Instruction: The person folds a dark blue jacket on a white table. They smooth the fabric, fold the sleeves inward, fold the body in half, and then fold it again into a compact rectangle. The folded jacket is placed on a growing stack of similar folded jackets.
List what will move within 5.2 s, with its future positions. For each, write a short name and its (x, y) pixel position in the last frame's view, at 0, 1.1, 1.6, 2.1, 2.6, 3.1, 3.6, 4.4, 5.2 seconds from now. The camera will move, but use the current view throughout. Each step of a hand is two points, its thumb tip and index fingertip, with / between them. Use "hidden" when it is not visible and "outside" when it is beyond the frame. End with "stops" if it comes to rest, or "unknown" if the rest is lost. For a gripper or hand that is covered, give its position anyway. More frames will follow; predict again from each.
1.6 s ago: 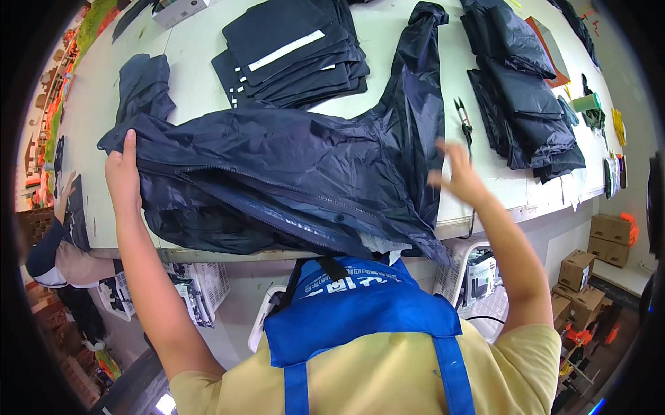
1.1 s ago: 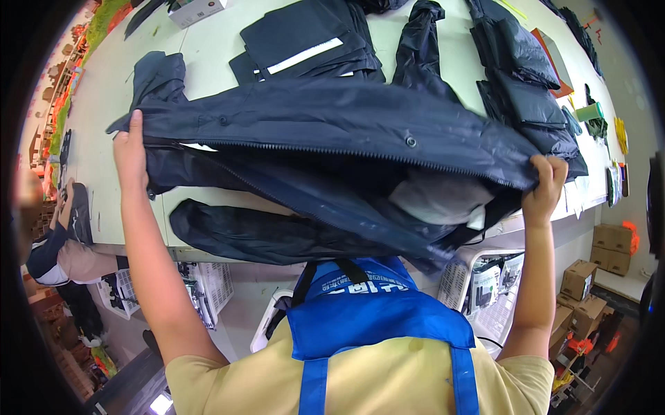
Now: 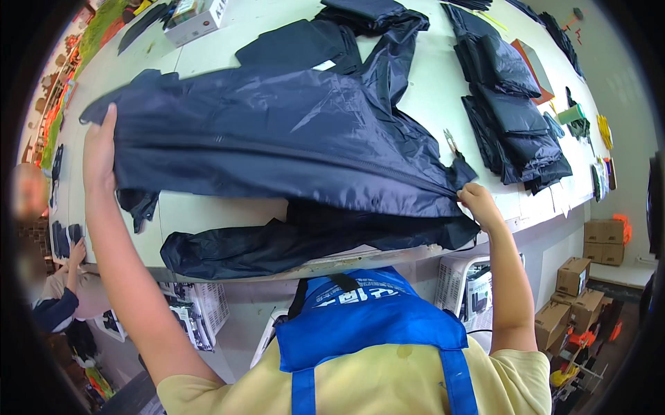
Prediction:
dark blue jacket: (296, 150) (322, 183) (316, 182) (315, 187) (310, 190) (312, 188) (315, 182) (259, 207) outside
left hand: (117, 103)/(131, 107) (339, 205)/(336, 200) (341, 200)/(336, 195) (220, 221)/(219, 218) (219, 222)/(221, 215) (219, 221)/(218, 214) (220, 164)/(216, 162) (96, 269)/(109, 249) unknown
right hand: (460, 194)/(463, 201) (410, 209)/(412, 204) (413, 207)/(422, 203) (407, 172)/(410, 164) (303, 204)/(303, 199) (305, 205)/(309, 197) (370, 103)/(378, 97) (553, 61)/(540, 53) unknown

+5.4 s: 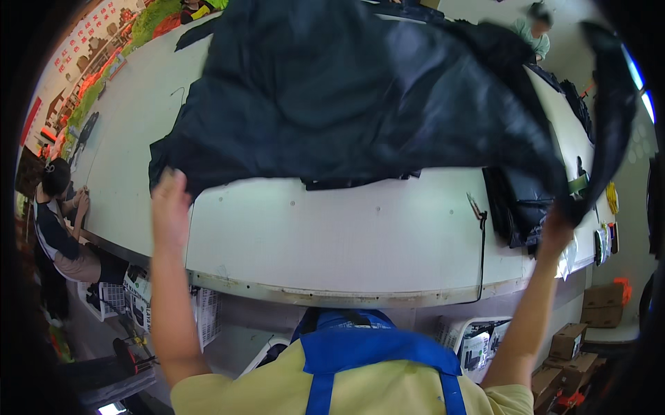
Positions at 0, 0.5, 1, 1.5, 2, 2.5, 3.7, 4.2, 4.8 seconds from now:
dark blue jacket: (348, 93) (340, 191) (343, 194) (338, 198) (335, 201) (335, 201) (352, 203) (346, 226) (332, 188)
left hand: (172, 173)/(179, 166) (230, 244)/(222, 236) (395, 290)/(388, 273) (377, 278)/(377, 273) (251, 245)/(244, 245) (270, 256)/(269, 258) (242, 157)/(235, 160) (236, 239)/(230, 240) (170, 142)/(178, 145)
right hand: (570, 213)/(569, 195) (465, 262)/(456, 259) (406, 199)/(402, 187) (441, 228)/(442, 221) (369, 279)/(369, 243) (376, 289)/(368, 263) (419, 130)/(419, 130) (424, 194)/(432, 193) (543, 115)/(543, 110)

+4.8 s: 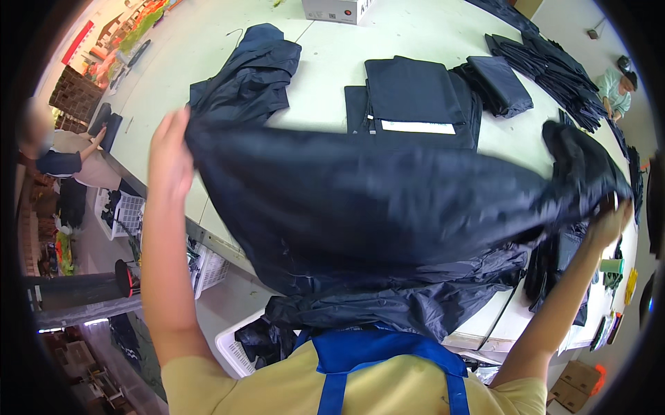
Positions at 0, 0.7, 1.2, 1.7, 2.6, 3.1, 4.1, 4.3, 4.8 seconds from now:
dark blue jacket: (379, 213) (397, 211) (406, 212) (396, 210) (397, 203) (399, 206) (391, 214) (386, 220) (386, 205)
left hand: (193, 104)/(204, 108) (277, 221)/(266, 216) (288, 202)/(275, 189) (276, 260)/(274, 261) (277, 225)/(278, 218) (283, 230)/(279, 210) (254, 279)/(262, 273) (247, 275)/(250, 273) (265, 204)/(254, 191)
right hand: (625, 197)/(626, 190) (525, 239)/(531, 241) (521, 254)/(534, 246) (434, 285)/(451, 263) (419, 287)/(438, 266) (418, 288)/(437, 266) (433, 324)/(429, 314) (436, 323)/(436, 315) (450, 226)/(459, 227)

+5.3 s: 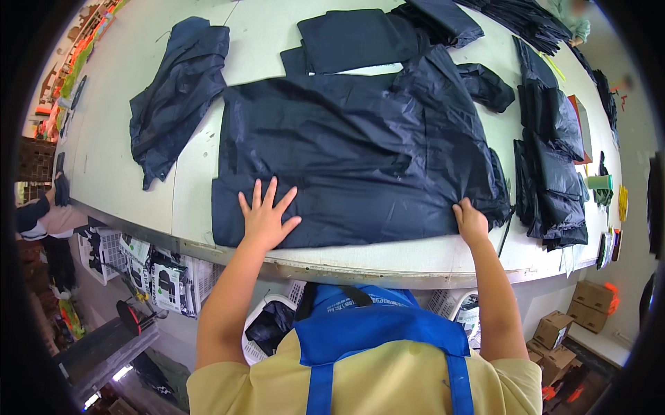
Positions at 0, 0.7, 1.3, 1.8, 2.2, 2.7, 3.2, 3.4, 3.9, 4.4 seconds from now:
dark blue jacket: (359, 164) (363, 173) (363, 183) (371, 180) (365, 172) (353, 165) (356, 170) (353, 165) (354, 171) (351, 165)
left hand: (297, 221)/(293, 191) (290, 246)/(285, 219) (411, 148)/(417, 123) (408, 156)/(406, 133) (274, 159)/(256, 150) (257, 126)/(252, 115) (290, 148)/(284, 146) (249, 119)/(257, 125) (266, 112)/(271, 113) (272, 95)/(267, 105)
right hand: (454, 209)/(461, 209) (467, 95)/(468, 101) (486, 83)/(485, 85) (436, 163)/(436, 121) (471, 182)/(466, 152) (431, 132)/(433, 130) (443, 152)/(431, 142) (448, 148)/(441, 142) (439, 127)/(445, 130) (439, 126)/(444, 128)

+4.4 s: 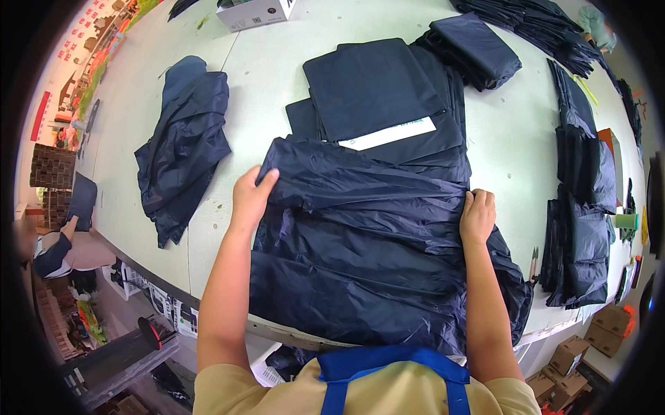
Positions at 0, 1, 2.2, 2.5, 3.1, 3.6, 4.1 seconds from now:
dark blue jacket: (369, 249) (361, 285) (396, 291) (390, 290) (379, 284) (375, 286) (369, 304)
left hand: (278, 169)/(276, 176) (241, 251)/(239, 253) (306, 285)/(308, 259) (294, 279)/(287, 254) (272, 268)/(267, 259) (269, 264)/(265, 253) (276, 272)/(274, 252)
right hand: (469, 193)/(475, 194) (460, 332)/(459, 330) (497, 309)/(512, 272) (383, 305)/(398, 279) (357, 337)/(356, 327) (321, 351)/(328, 322) (347, 303)/(349, 283)

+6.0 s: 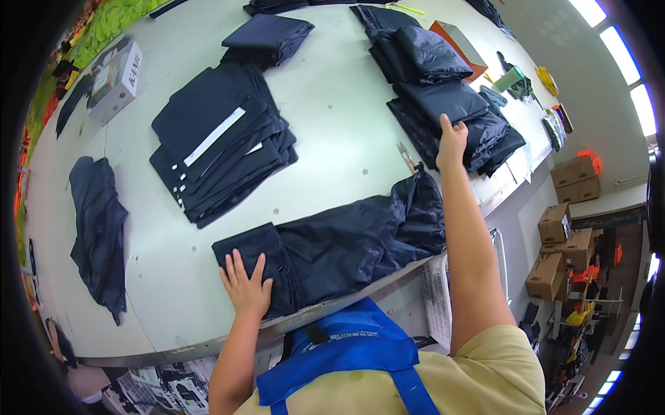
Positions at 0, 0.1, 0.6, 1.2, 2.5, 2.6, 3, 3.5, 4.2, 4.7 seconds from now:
dark blue jacket: (332, 249) (332, 249) (332, 249) (332, 249) (332, 249) (332, 249) (332, 249) (332, 249) (395, 184) (341, 208)
folded dark blue garment: (268, 35) (268, 35) (268, 35) (266, 41) (278, 271) (282, 268) (283, 258) (282, 262) (283, 251) hidden
left hand: (269, 280)/(262, 256) (267, 280)/(261, 258) (278, 283)/(267, 265) (285, 290)/(276, 277) (246, 288)/(229, 265) (270, 288)/(245, 264) (293, 285)/(267, 262) (307, 278)/(296, 248) (356, 257)/(358, 225) (332, 226)/(342, 201)
right hand: (426, 121)/(438, 123) (445, 110)/(445, 121) (323, 86)/(338, 88) (285, 49)/(297, 56) (326, 226)/(311, 203) (326, 225)/(311, 201) (305, 276)/(297, 244) (348, 237)/(343, 213) (441, 147)/(439, 134) (350, 273)/(334, 241)

